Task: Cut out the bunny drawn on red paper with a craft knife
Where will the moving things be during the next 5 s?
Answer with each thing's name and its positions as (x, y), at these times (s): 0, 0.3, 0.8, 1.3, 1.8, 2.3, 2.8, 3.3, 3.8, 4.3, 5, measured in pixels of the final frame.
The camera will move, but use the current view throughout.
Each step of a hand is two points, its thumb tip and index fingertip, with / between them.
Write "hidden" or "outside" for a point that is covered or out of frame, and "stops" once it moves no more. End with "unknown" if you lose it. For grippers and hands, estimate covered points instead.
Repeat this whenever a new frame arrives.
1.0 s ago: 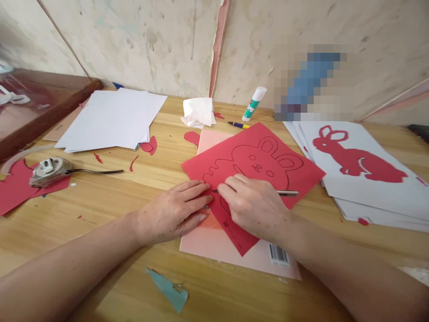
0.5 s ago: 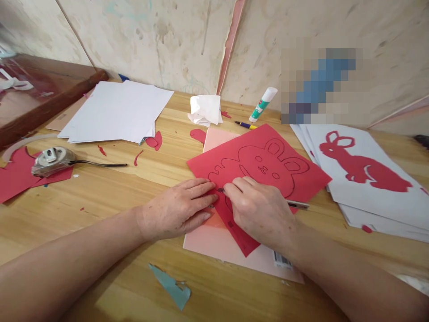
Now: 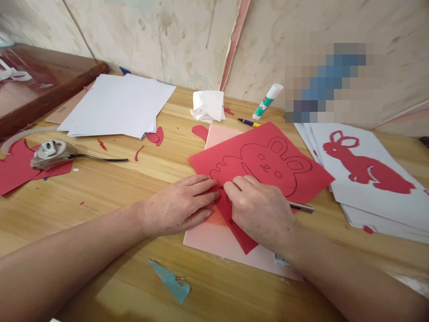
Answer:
silver craft knife: (263, 199) (266, 199) (267, 200) (258, 202) (246, 196) (241, 194) (238, 191) (239, 193) (240, 195) (242, 197) (246, 201)
right hand: (243, 195)/(234, 202) (246, 196)/(235, 202) (247, 198)/(237, 204) (241, 192)/(236, 196) (230, 187)/(230, 191) (229, 188)/(227, 190) (227, 187)/(224, 189) (228, 188)/(224, 191) (230, 190)/(223, 191) (235, 194)/(225, 193) (242, 197)/(230, 196)

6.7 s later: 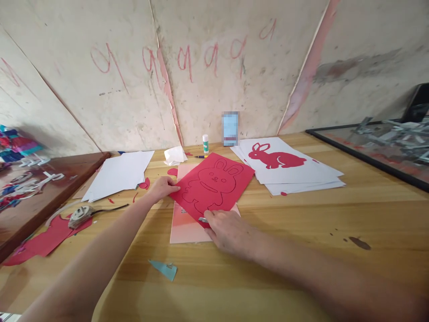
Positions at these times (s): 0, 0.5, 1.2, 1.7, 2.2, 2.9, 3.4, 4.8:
red paper with bunny drawing: (210, 186) (204, 188) stops
silver craft knife: (220, 224) (226, 222) (242, 216) (249, 205) (239, 207) (231, 209) stops
left hand: (178, 183)/(176, 182) (179, 197)/(172, 197) (180, 218)/(172, 216) (194, 229)/(199, 220) (193, 228)/(200, 220) (193, 234)/(203, 227) stops
right hand: (211, 228)/(209, 225) (202, 231)/(207, 221) (233, 220)/(224, 222) (239, 213)/(232, 220) (225, 211)/(230, 216) (215, 211)/(216, 217) (218, 214)/(216, 220) (221, 215)/(218, 220)

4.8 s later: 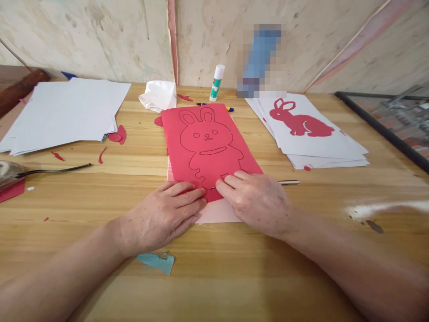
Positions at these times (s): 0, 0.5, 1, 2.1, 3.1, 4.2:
silver craft knife: (255, 185) (256, 184) (258, 182) (261, 177) (258, 161) (260, 158)
left hand: (197, 215)/(209, 204) (197, 216)/(208, 204) (197, 216)/(208, 204) (197, 217)/(210, 203) (187, 210)/(193, 192) (182, 207)/(191, 196)
right hand: (235, 190)/(227, 195) (237, 188)/(227, 193) (239, 186)/(229, 191) (238, 182)/(233, 187) (248, 169)/(249, 157) (249, 162)/(248, 159)

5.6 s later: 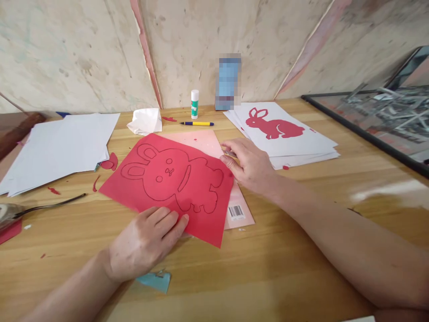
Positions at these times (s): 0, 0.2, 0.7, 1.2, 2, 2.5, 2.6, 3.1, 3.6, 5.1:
red paper with bunny drawing: (180, 181) (163, 180) (161, 184) (169, 186) stops
silver craft knife: (235, 157) (236, 166) (231, 187) (233, 188) (232, 199) (236, 205) (235, 205) (237, 207) (240, 207) (242, 202)
left hand: (179, 230)/(188, 218) (173, 222)/(186, 210) (179, 220)/(190, 211) (217, 218)/(201, 219) (211, 219)/(210, 199) stops
right hand: (223, 156)/(219, 150) (223, 165)/(222, 156) (217, 183)/(216, 190) (223, 187)/(219, 190) (218, 192)/(218, 196) (218, 191)/(219, 196) (218, 191)/(218, 196) (218, 193)/(216, 197) (219, 194)/(216, 197) (227, 200)/(220, 199)

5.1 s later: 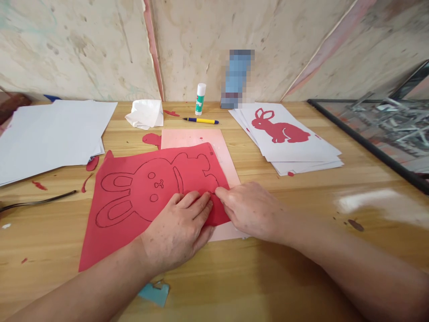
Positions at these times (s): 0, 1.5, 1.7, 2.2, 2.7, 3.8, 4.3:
silver craft knife: (247, 208) (256, 201) (257, 196) (259, 189) (255, 189) (254, 176) (241, 167)
left hand: (213, 225)/(214, 204) (213, 225)/(213, 203) (213, 226)/(214, 204) (212, 227)/(215, 205) (212, 226)/(215, 205) (213, 227)/(223, 207) (213, 227)/(222, 207)
right hand: (231, 205)/(223, 203) (240, 204)/(228, 203) (240, 198)/(230, 203) (241, 193)/(233, 199) (240, 190)/(234, 196) (236, 185)/(232, 190) (228, 180)/(229, 184)

